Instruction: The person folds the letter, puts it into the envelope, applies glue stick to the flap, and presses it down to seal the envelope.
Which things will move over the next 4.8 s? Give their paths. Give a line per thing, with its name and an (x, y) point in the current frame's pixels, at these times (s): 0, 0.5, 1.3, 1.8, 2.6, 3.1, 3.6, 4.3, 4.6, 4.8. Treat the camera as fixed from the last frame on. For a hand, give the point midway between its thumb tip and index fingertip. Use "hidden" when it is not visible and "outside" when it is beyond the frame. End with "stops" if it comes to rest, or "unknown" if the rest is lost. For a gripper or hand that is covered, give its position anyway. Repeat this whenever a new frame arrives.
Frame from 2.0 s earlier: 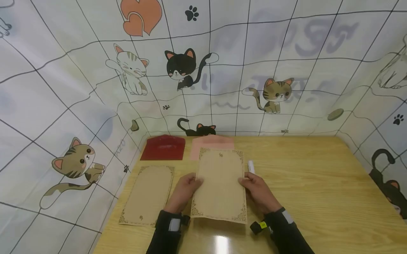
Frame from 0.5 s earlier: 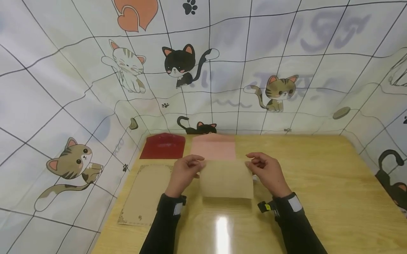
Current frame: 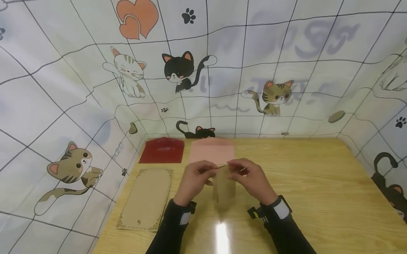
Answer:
tan letter paper with ornate border: (223, 183) (225, 188) (223, 188) (214, 174) (225, 186) (228, 173) (231, 163) (254, 143) (240, 148) (236, 148)
pink envelope: (212, 151) (212, 151) (212, 151) (212, 151) (218, 155) (220, 157) (227, 163) (228, 164) (222, 161) (222, 158)
left hand: (220, 170) (222, 173) (223, 174) (204, 162) (202, 160) (204, 158) (218, 161) (215, 161) (212, 158) (211, 156)
right hand: (230, 169) (229, 172) (229, 179) (241, 173) (238, 183) (243, 172) (248, 163) (259, 157) (249, 159) (244, 160)

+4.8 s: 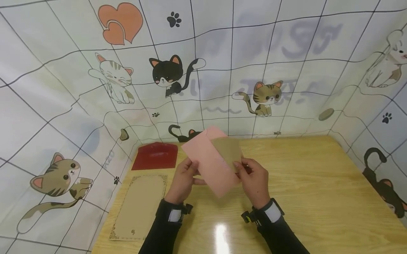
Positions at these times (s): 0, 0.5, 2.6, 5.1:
pink envelope: (212, 163) (214, 163) (211, 182) (207, 174)
white glue stick: (245, 168) (245, 168) (245, 168) (209, 174)
right hand: (237, 162) (234, 163) (237, 181) (259, 184)

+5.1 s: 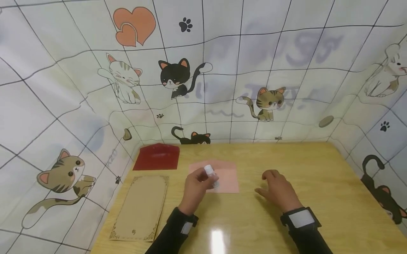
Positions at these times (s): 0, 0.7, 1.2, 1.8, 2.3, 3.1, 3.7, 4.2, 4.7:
pink envelope: (217, 176) (217, 176) (217, 176) (217, 176) (217, 176) (203, 174) (208, 175) (202, 175) (211, 176)
white glue stick: (212, 176) (224, 185) (221, 183) (221, 182) (220, 182) (214, 165) (228, 166) (215, 165) (231, 165)
left hand: (219, 175) (229, 182) (228, 180) (225, 179) (226, 176) (213, 194) stops
right hand: (260, 187) (235, 188) (231, 192) (228, 193) (222, 189) (215, 166) (229, 166) (214, 166) (233, 166)

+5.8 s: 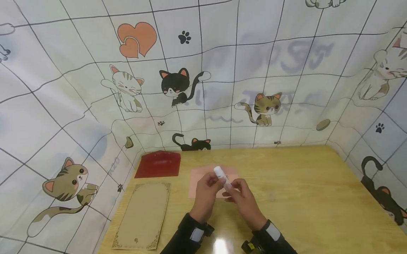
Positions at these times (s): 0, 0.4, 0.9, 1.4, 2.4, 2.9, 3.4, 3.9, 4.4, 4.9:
white glue stick: (223, 179) (222, 181) (218, 179) (217, 178) (217, 181) (225, 188) (225, 192) (229, 193) (230, 193) (258, 187)
clear glue stick cap: (271, 196) (271, 196) (271, 196) (271, 196) (249, 188) (237, 183) (233, 190) (232, 186) (231, 183) (254, 181)
left hand: (227, 178) (226, 179) (222, 179) (221, 177) (222, 182) (232, 189) (231, 193) (235, 193) (235, 190) (215, 183)

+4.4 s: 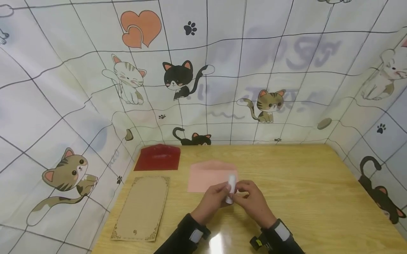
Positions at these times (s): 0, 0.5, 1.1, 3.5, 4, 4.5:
white glue stick: (231, 189) (257, 184) hidden (286, 185) stops
clear glue stick cap: (232, 179) (254, 178) hidden (280, 176) stops
left hand: (236, 186) (215, 179) (202, 169) (207, 180) (208, 180) (214, 195)
right hand: (233, 192) (262, 189) (250, 176) unknown

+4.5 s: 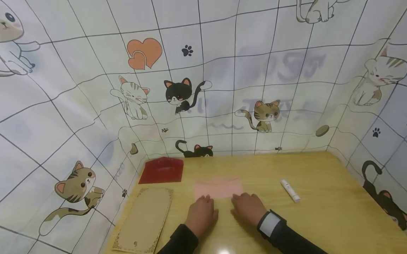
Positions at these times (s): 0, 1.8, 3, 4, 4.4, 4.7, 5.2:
tan letter paper with ornate border: (144, 219) (156, 215) (228, 212) (225, 220) (223, 223) (223, 218) (230, 227)
pink envelope: (218, 188) (219, 165) stops
left hand: (216, 203) (155, 211) (213, 202) (217, 202) (213, 202) (209, 198) (224, 201)
right hand: (236, 205) (237, 234) (246, 203) (239, 203) (238, 209) (241, 206) (228, 198)

